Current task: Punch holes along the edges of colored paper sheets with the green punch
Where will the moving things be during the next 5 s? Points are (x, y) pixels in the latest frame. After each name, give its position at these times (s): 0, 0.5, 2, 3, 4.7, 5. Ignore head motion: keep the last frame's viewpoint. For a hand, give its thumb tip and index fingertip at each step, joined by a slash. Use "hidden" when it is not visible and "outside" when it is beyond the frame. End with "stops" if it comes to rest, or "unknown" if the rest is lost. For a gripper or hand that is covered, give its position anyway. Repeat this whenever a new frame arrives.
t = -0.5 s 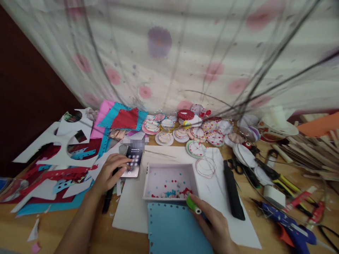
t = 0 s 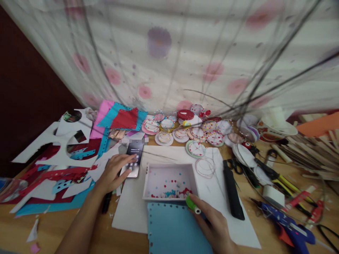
left hand: (130, 169)/(136, 156) (130, 169)/(136, 156) (117, 158)/(123, 150) (118, 158)/(124, 151) unknown

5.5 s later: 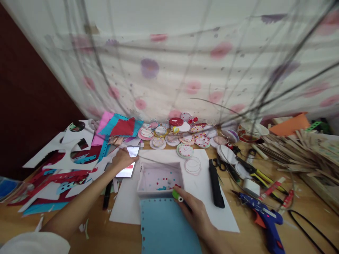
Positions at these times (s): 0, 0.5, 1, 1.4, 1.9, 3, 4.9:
small green hole punch: (177, 195) (180, 196) (191, 160) (183, 151) (170, 180) (178, 163) (172, 178)
light blue paper sheet with punched edges: (168, 227) (168, 227) (154, 220) (149, 202) (147, 212) (151, 217) (153, 219)
left hand: (133, 153)/(129, 151) (157, 203)/(162, 191) (161, 183)/(160, 181) (160, 171)/(158, 177) (153, 172)/(152, 178) (158, 174)/(160, 177) (161, 175)/(167, 181)
right hand: (180, 202)/(174, 188) (182, 203)/(177, 189) (189, 166)/(190, 156) (182, 153)/(179, 148) (169, 186)/(167, 177) (174, 172)/(171, 160) (173, 188)/(168, 177)

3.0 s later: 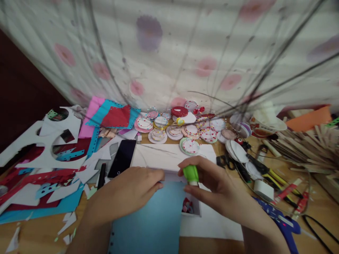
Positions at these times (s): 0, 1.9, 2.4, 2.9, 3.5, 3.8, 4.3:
small green hole punch: (191, 174) (178, 187) (180, 189) (178, 191) (175, 192) (174, 194) (174, 199)
light blue paper sheet with punched edges: (150, 222) (152, 225) (154, 227) (152, 229) (146, 233) (144, 237) (149, 249)
left hand: (161, 184)/(162, 185) (165, 186)/(173, 193) (166, 188)/(172, 198) (166, 186)/(173, 196) (164, 187)/(164, 197) (181, 226)/(182, 176) (178, 217)/(184, 181)
right hand: (185, 187)/(180, 169) (180, 202)/(173, 186) (181, 205)/(173, 188) (176, 206)/(172, 191) (175, 204)/(170, 193) (177, 207)/(167, 193) (174, 210)/(166, 197)

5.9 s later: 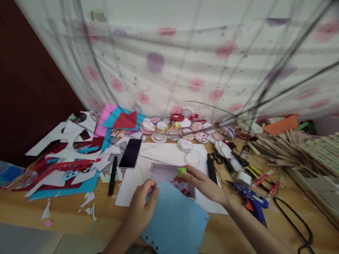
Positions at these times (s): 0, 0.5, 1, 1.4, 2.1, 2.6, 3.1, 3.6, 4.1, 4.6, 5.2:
small green hole punch: (182, 172) (177, 201) (181, 169) (179, 171) (177, 175) (178, 170) (178, 170) (180, 190) (169, 189) (150, 178) (161, 181)
light blue paper sheet with punched edges: (174, 219) (174, 224) (178, 217) (181, 223) (178, 221) (178, 218) (180, 217) (179, 217) (183, 217) (182, 210) (176, 214)
left hand: (157, 189)/(158, 189) (160, 192)/(161, 192) (161, 197)/(163, 190) (165, 210)/(168, 205) (163, 210)/(166, 203) (163, 207)/(166, 200) (166, 197)/(171, 176) (163, 192)/(165, 181) (171, 187)/(171, 180) (150, 175)/(149, 171) (160, 174)/(159, 174)
right hand: (181, 172)/(179, 177) (176, 216)/(174, 200) (179, 173)/(177, 173) (181, 167)/(175, 175) (177, 171)/(173, 177) (179, 164)/(175, 173) (179, 163)/(173, 174) (179, 199)/(179, 195) (166, 209)/(166, 189) (185, 188)/(180, 174) (173, 184)/(178, 195)

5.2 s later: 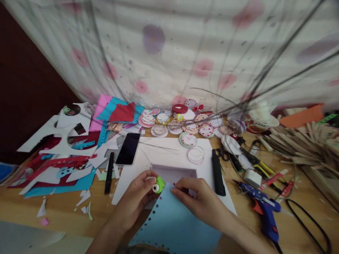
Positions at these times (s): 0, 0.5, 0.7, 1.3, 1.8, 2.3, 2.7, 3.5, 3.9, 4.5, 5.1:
small green hole punch: (158, 185) (159, 184) (159, 184) (159, 194) (164, 192) (162, 188) (160, 191) (162, 198) (162, 192) stops
light blue paper sheet with punched edges: (175, 226) (175, 225) (176, 225) (175, 227) (179, 229) (181, 230) (176, 232) (193, 232) (191, 230) (197, 229) (196, 229)
left hand: (157, 177)/(157, 176) (159, 180)/(160, 176) (161, 185)/(158, 176) (162, 207)/(159, 188) (168, 197)/(167, 185) (169, 186)/(166, 185) (167, 199)/(165, 190) (168, 208)/(166, 190) (166, 199)/(165, 185) (169, 198)/(169, 187) (168, 195)/(167, 184)
right hand: (173, 189)/(178, 201) (173, 190)/(177, 202) (174, 189)/(178, 203) (173, 194)/(171, 202) (174, 195)/(175, 206) (171, 188)/(177, 199) (169, 191)/(172, 203) (182, 200)/(179, 201) (178, 193)/(174, 200) (179, 189)/(174, 196) (180, 188)/(173, 193)

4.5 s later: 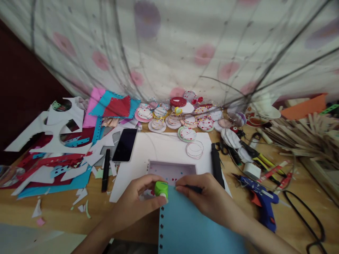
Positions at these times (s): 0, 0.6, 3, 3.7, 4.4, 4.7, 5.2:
small green hole punch: (162, 190) (161, 189) (158, 182) (164, 180) (152, 177) (159, 171) (169, 169)
light blue paper sheet with punched edges: (196, 229) (195, 228) (184, 203) (193, 221) (192, 212) (184, 213) (185, 225)
left hand: (167, 197)/(167, 185) (166, 194)/(165, 181) (160, 183)/(160, 178) (164, 184)/(169, 175) (155, 181)/(157, 171) (160, 172)/(162, 168) (175, 186)/(170, 165)
right hand: (178, 187)/(173, 194) (178, 186)/(172, 191) (166, 212)/(156, 178) (163, 194)/(157, 182) (181, 180)/(183, 186) (177, 180)/(177, 182) (173, 175)/(165, 163)

